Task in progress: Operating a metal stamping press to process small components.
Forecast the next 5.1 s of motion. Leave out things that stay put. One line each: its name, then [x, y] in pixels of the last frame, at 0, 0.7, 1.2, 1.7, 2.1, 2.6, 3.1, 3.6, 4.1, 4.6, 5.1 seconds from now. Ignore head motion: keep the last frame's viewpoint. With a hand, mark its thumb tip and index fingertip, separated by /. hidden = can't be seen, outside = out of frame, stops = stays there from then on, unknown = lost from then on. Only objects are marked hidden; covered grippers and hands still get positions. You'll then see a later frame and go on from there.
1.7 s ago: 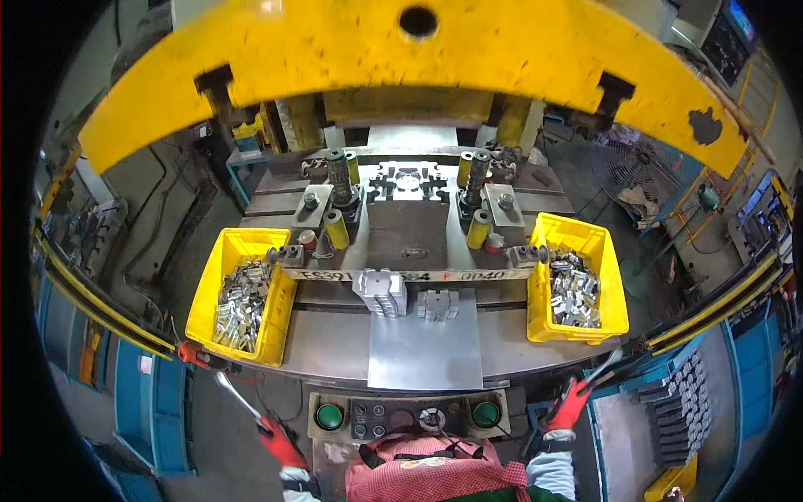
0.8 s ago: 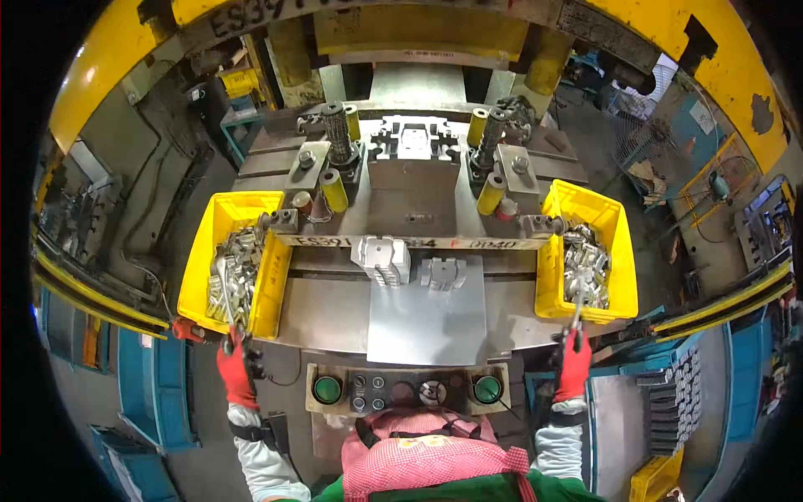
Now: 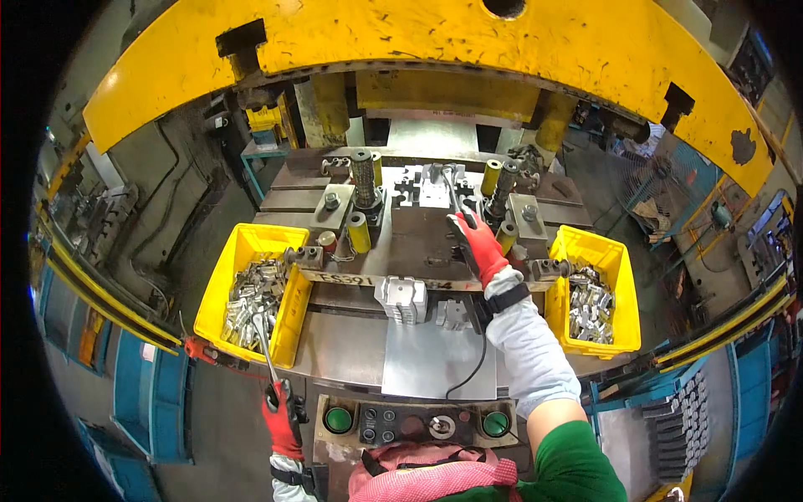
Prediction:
metal magnetic pickup wand: [267, 354] [250, 395] [304, 402] [305, 399] [311, 393] [264, 417] [423, 200] [415, 201] [252, 332] [241, 359] [255, 384]
metal magnetic pickup wand: [454, 196] [501, 222] [517, 408] [522, 408] [526, 409] [587, 400] [453, 196] [528, 246] [589, 341] [479, 279] [445, 197]
flat notched metal blank: [445, 173] [426, 188] [426, 188] [426, 188] hidden hidden hidden hidden hidden hidden hidden
flat notched metal blank: hidden [454, 313] [454, 313] [454, 313] [454, 313] [454, 313] [454, 313] [454, 313] [454, 313] [462, 244] [433, 186]
left hand: [279, 386]/[284, 386] [278, 419]/[276, 419] [323, 414]/[314, 421] [335, 418]/[310, 413] [344, 415]/[318, 409] [289, 432]/[284, 432] [424, 209]/[420, 222] [416, 218]/[409, 231] [259, 357]/[265, 359] [271, 399]/[265, 389] [278, 415]/[278, 413]
right hand: [456, 217]/[458, 215] [499, 258]/[502, 242] [501, 420]/[520, 416] [498, 422]/[520, 419] [502, 424]/[522, 421] [561, 410]/[566, 410] [452, 213]/[453, 213] [525, 284]/[528, 270] [578, 367]/[585, 358] [487, 316]/[481, 301] [456, 206]/[448, 212]

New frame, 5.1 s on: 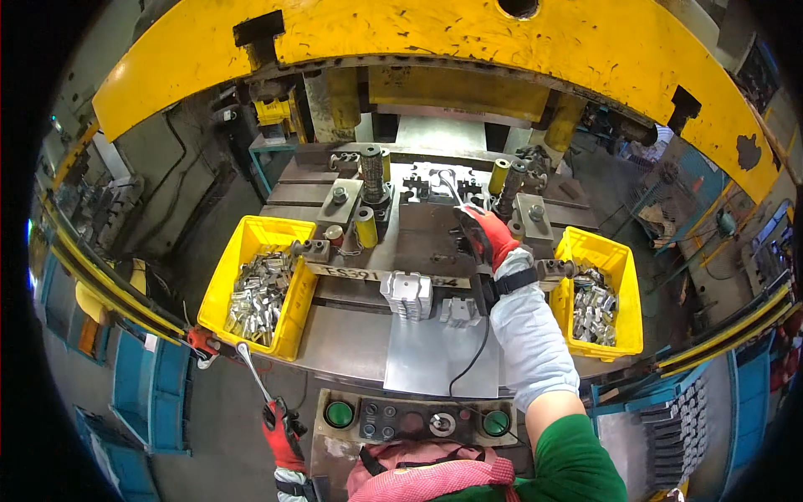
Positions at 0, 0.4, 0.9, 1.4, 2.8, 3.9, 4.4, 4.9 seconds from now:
metal magnetic pickup wand: [256, 375] [254, 387] [303, 406] [301, 395] [280, 315] [268, 327] [288, 343] [261, 394]
metal magnetic pickup wand: [454, 193] [444, 200] [597, 355] [519, 405] [589, 313] [477, 332] [470, 194] [512, 232]
flat notched metal blank: [459, 310] [459, 310] [459, 310] [459, 310] [459, 310] [460, 310] [458, 171] [429, 186]
left hand: [278, 407]/[279, 405] [276, 414]/[280, 415] [316, 418]/[317, 423] [329, 417]/[306, 408] [296, 354]/[289, 342] [285, 370]/[287, 365] [303, 380]/[303, 380] [290, 419]/[285, 420]
right hand: [465, 203]/[457, 208] [444, 214]/[446, 218] [568, 375]/[587, 369] [497, 422]/[519, 417] [565, 339]/[577, 328] [488, 364]/[490, 348] [469, 219]/[473, 216] [506, 259]/[514, 238]

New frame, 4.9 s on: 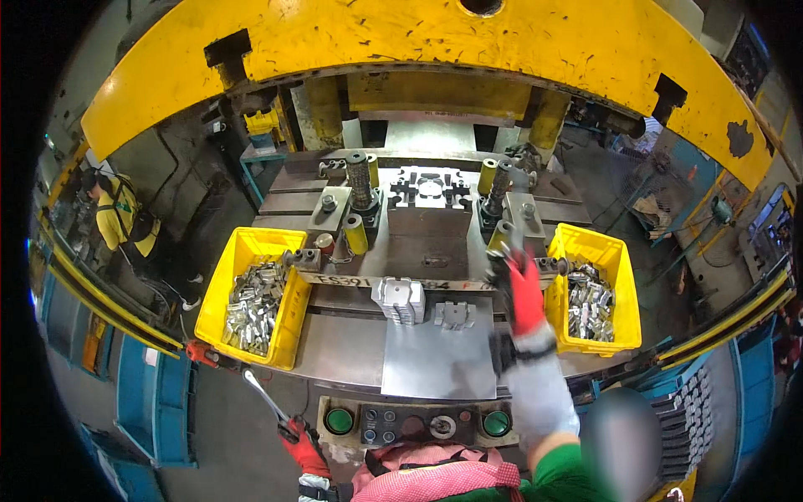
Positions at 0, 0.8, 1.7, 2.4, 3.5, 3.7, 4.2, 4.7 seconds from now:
metal magnetic pickup wand: [266, 398] [309, 408] [308, 406] [438, 191] [278, 346] [272, 361] [300, 406] [312, 393]
metal magnetic pickup wand: [514, 232] [525, 407] [517, 408] [470, 193] [475, 213] [455, 193] [604, 344] [529, 405]
flat notched metal blank: [454, 314] [454, 314] [454, 314] [454, 314] [460, 185] [441, 184] stops
left hand: [295, 422]/[290, 423] [334, 421]/[311, 417] [324, 417]/[321, 421] [442, 205]/[430, 219] [293, 380]/[295, 381] [287, 395]/[291, 396] [315, 420]/[316, 427] [344, 416]/[315, 409]
right hand: [509, 260]/[517, 238] [503, 419]/[523, 415] [508, 416]/[523, 415] [471, 213]/[476, 208] [480, 246]/[480, 239] [457, 212]/[460, 214] [570, 366]/[597, 356] [506, 421]/[526, 418]

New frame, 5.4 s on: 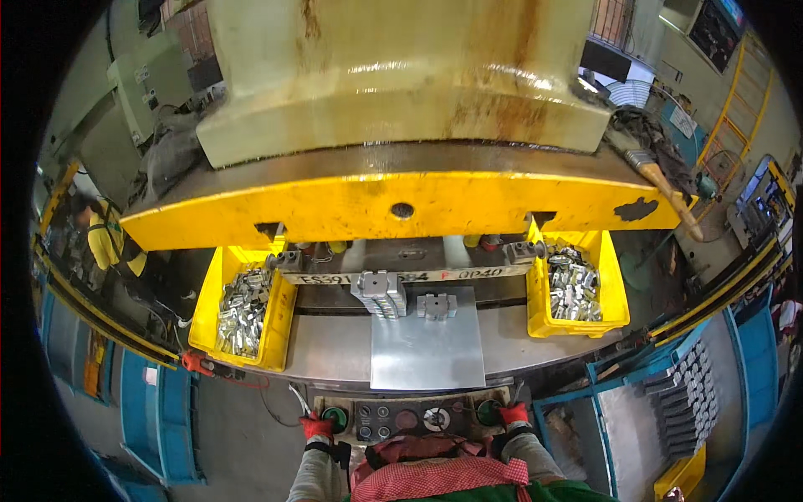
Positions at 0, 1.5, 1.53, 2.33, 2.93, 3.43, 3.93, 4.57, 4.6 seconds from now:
metal magnetic pickup wand: [301, 400] [236, 331] [237, 337] [271, 351] [272, 416] hidden hidden hidden hidden
metal magnetic pickup wand: [517, 393] [565, 326] [556, 328] [422, 187] [579, 302] hidden hidden hidden hidden
flat notched metal blank: [437, 305] [437, 305] [437, 305] [409, 169] [389, 184] [389, 184] [389, 184] hidden hidden
left hand: [332, 419]/[305, 415] [250, 358]/[252, 357] [250, 363]/[253, 364] [285, 387]/[287, 388] [298, 434]/[294, 433] [326, 382]/[321, 384] [331, 357]/[326, 358] [312, 386]/[307, 386] [309, 394]/[304, 394]
right hand: [495, 409]/[517, 404] [554, 347]/[564, 334] [542, 353]/[554, 338] [416, 210]/[425, 206] [545, 330]/[563, 319] [492, 392]/[505, 393] [492, 382]/[502, 383] [491, 393]/[497, 397] [493, 395]/[498, 400]

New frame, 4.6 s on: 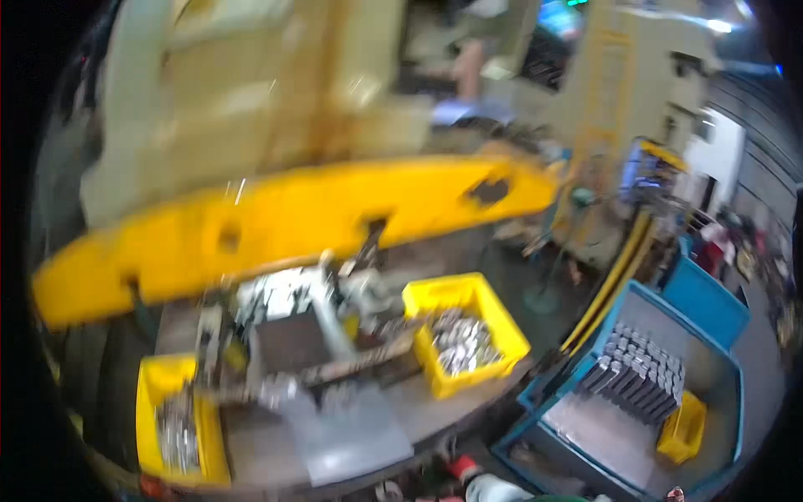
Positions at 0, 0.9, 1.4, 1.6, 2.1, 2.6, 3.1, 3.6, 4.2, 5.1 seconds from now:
metal magnetic pickup wand: hidden [269, 303] [204, 452] [201, 449] [208, 474] outside outside outside outside [249, 305]
metal magnetic pickup wand: hidden [320, 289] [397, 401] [362, 406] [306, 300] [411, 324] [465, 454] [465, 450] [455, 455] [342, 288]
flat notched metal blank: [342, 399] [342, 399] [342, 399] [346, 396] [298, 287] [295, 299] [295, 299] [295, 299] hidden hidden
left hand: outside [272, 320]/[274, 328] [219, 479]/[223, 484] [223, 477]/[227, 478] outside/[234, 500] outside outside outside outside [259, 339]/[258, 331]
right hand: [444, 461]/[452, 464] [323, 310]/[328, 302] [410, 426]/[412, 416] [379, 426]/[378, 417] [310, 316]/[317, 313] [409, 357]/[419, 340] [455, 473]/[466, 462] [452, 471]/[471, 461] [446, 471]/[462, 463] [347, 324]/[352, 311]

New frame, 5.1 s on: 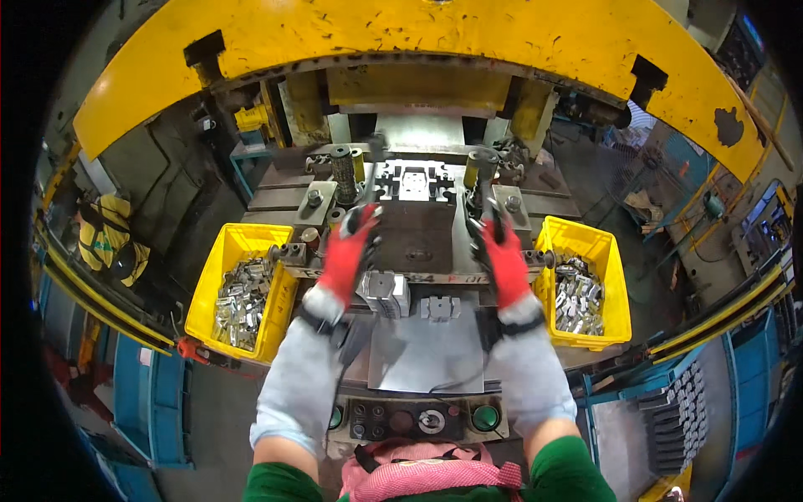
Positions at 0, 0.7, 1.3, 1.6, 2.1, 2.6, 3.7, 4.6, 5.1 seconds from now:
metal magnetic pickup wand: [370, 179] [263, 335] [257, 369] [251, 376] [276, 401] hidden [296, 406] [336, 195] [250, 331]
metal magnetic pickup wand: [487, 188] [459, 322] [428, 190] [416, 196] [596, 367] [502, 393] [514, 402] [508, 204] [461, 327]
flat notched metal blank: [439, 307] [443, 304] [420, 173] [413, 182] [425, 183] hidden hidden hidden hidden
left hand: [371, 220]/[371, 210] [278, 373]/[279, 371] [278, 402]/[277, 400] [273, 409]/[272, 406] [298, 416]/[294, 416] [355, 394]/[348, 386] [312, 416]/[308, 420] [338, 241]/[338, 230] [265, 367]/[264, 368]
right hand: [481, 231]/[488, 218] [465, 349]/[467, 335] [428, 209]/[432, 209] [419, 212]/[425, 212] [576, 381]/[587, 379] [485, 411]/[502, 411] [511, 412]/[520, 413] [502, 251]/[514, 230] [471, 359]/[472, 344]

